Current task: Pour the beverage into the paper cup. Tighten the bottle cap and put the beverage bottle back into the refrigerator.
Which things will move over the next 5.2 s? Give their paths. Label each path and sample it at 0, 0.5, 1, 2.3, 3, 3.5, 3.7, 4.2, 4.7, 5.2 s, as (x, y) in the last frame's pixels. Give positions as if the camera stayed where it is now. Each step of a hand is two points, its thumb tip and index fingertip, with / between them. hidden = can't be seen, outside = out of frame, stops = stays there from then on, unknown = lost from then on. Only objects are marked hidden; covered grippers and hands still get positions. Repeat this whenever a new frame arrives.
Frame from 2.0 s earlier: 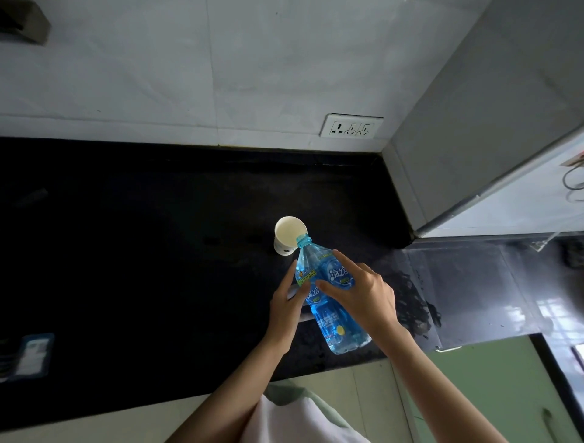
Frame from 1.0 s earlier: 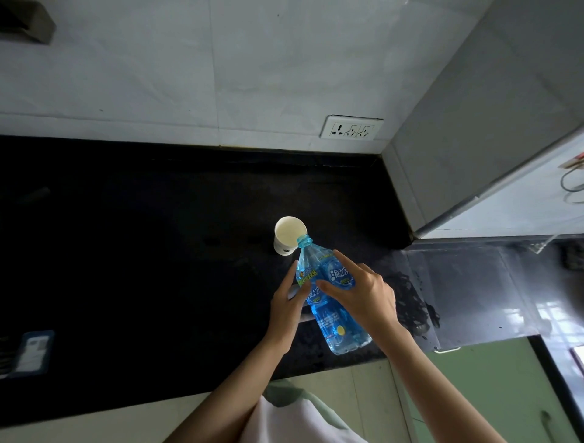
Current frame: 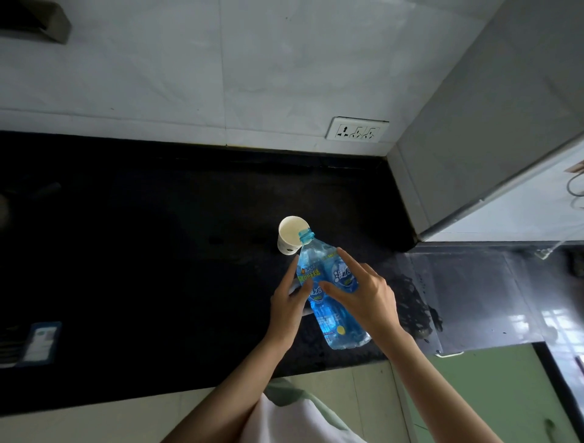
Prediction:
blue beverage bottle: (330, 292) (294, 282) (274, 281) (276, 283) stops
teal bottle cap: hidden hidden hidden (330, 269) (288, 258) (280, 262) stops
left hand: (313, 281)/(304, 256) (286, 291)/(274, 254) (269, 297)/(258, 251) (273, 300)/(261, 252) (274, 297)/(262, 251) stops
right hand: (322, 281)/(341, 244) (296, 303)/(310, 256) (283, 303)/(290, 254) (328, 281)/(328, 262) (288, 268)/(284, 244) (284, 265)/(266, 253) (275, 267)/(275, 247) (282, 268)/(275, 243) (280, 265)/(278, 239) (281, 262)/(280, 245)

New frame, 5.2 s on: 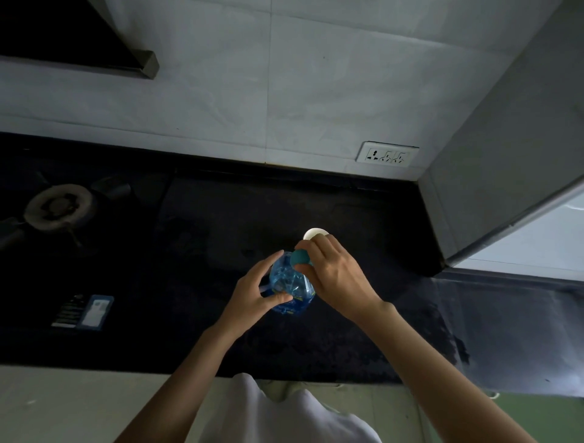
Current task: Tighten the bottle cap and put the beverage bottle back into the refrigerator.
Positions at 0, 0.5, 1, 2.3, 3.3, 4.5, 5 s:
blue beverage bottle: (292, 286) (293, 287) (293, 285) (288, 284) (290, 285) (294, 282) (274, 272)
teal bottle cap: (299, 258) (299, 262) (300, 259) (299, 257) (299, 259) (302, 262) (276, 229)
left hand: (291, 295)/(283, 252) (292, 299)/(286, 255) (294, 297)/(284, 255) (293, 295)/(282, 254) (294, 296)/(284, 255) (291, 296)/(281, 251) (270, 280)/(251, 239)
right hand: (298, 261)/(299, 247) (300, 266)/(292, 248) (288, 263)/(301, 248) (293, 261)/(298, 247) (295, 262)/(304, 254) (295, 301)/(317, 254) (282, 286)/(300, 239)

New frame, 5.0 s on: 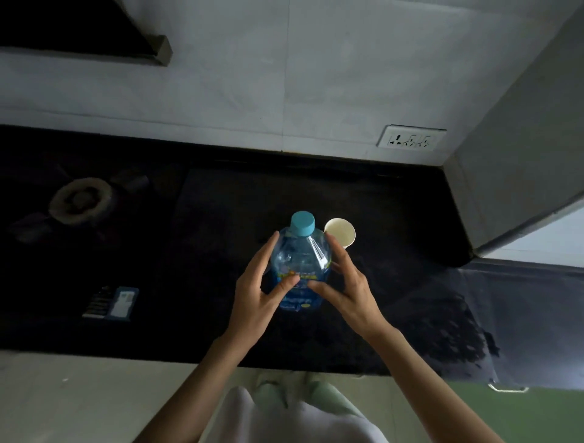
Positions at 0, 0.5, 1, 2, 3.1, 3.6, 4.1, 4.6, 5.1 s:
blue beverage bottle: (301, 267) (280, 306) outside outside hidden hidden hidden hidden hidden
teal bottle cap: (302, 222) (263, 272) outside hidden hidden hidden hidden hidden hidden
left hand: (298, 274)/(277, 232) (285, 325)/(239, 297) outside unknown
right hand: (309, 280)/(327, 232) (302, 318)/(295, 268) outside unknown

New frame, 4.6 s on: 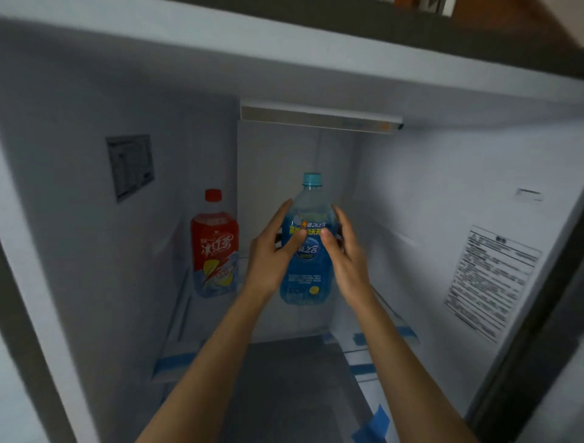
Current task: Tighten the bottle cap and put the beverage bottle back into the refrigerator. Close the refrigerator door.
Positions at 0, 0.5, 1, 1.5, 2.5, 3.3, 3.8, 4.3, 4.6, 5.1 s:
blue beverage bottle: (308, 247) (295, 252) (291, 259) (286, 274) stops
teal bottle cap: (312, 179) (299, 196) (295, 205) (294, 209) (294, 209) hidden hidden hidden hidden hidden
left hand: (305, 229)/(292, 199) (291, 240)/(279, 214) (288, 253)/(276, 224) (282, 262)/(269, 244) outside unknown
right hand: (321, 230)/(332, 205) (307, 240)/(313, 218) (302, 250)/(306, 228) (313, 262)/(315, 247) outside unknown

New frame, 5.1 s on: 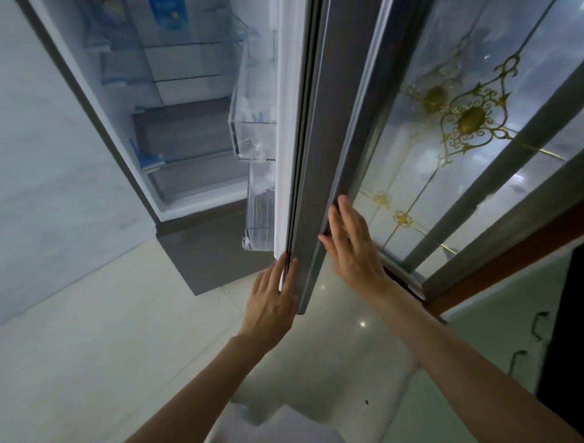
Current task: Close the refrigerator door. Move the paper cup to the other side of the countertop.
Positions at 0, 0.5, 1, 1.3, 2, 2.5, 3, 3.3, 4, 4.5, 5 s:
gray refrigerator door: (315, 128) (186, 96) (130, 40) (113, 26) (112, 21) (110, 32) (110, 32) (110, 32) hidden hidden hidden
left hand: (295, 301)/(292, 261) (215, 283)/(201, 243) (146, 237)/(133, 204) (128, 219)/(121, 188) (114, 190)/(113, 159) (77, 190)/(78, 168) outside outside outside unknown
right hand: (321, 231)/(337, 199) (193, 218)/(192, 180) (107, 175)/(100, 129) (93, 156)/(83, 112) (85, 118)/(70, 81) (69, 123)/(71, 107) outside outside outside outside unknown

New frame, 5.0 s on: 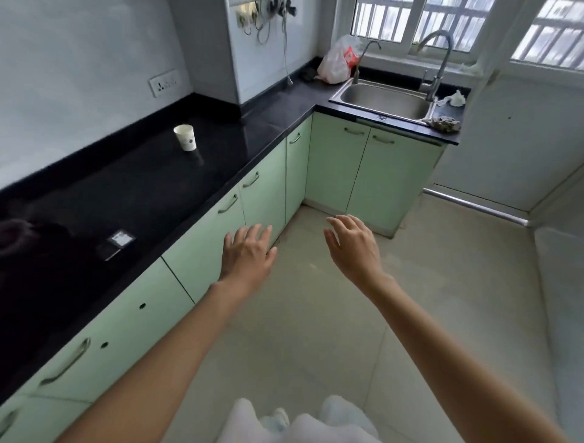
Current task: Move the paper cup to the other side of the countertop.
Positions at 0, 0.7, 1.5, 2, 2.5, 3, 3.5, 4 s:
white paper cup: (185, 138) (185, 138) (185, 138) (185, 138) (185, 138) (185, 138) (184, 135) (184, 107)
left hand: (273, 245)/(267, 224) (246, 170)/(238, 162) (219, 154)/(210, 147) (203, 160)/(193, 154) (192, 151)/(179, 151) (194, 155)/(182, 155) (189, 155)/(177, 152) (184, 120)/(173, 115)
right hand: (328, 231)/(331, 221) (289, 152)/(288, 148) (247, 129)/(247, 128) (224, 130)/(224, 132) (209, 133)/(205, 130) (197, 143)/(190, 132) (187, 137)/(184, 130) (186, 111)/(183, 101)

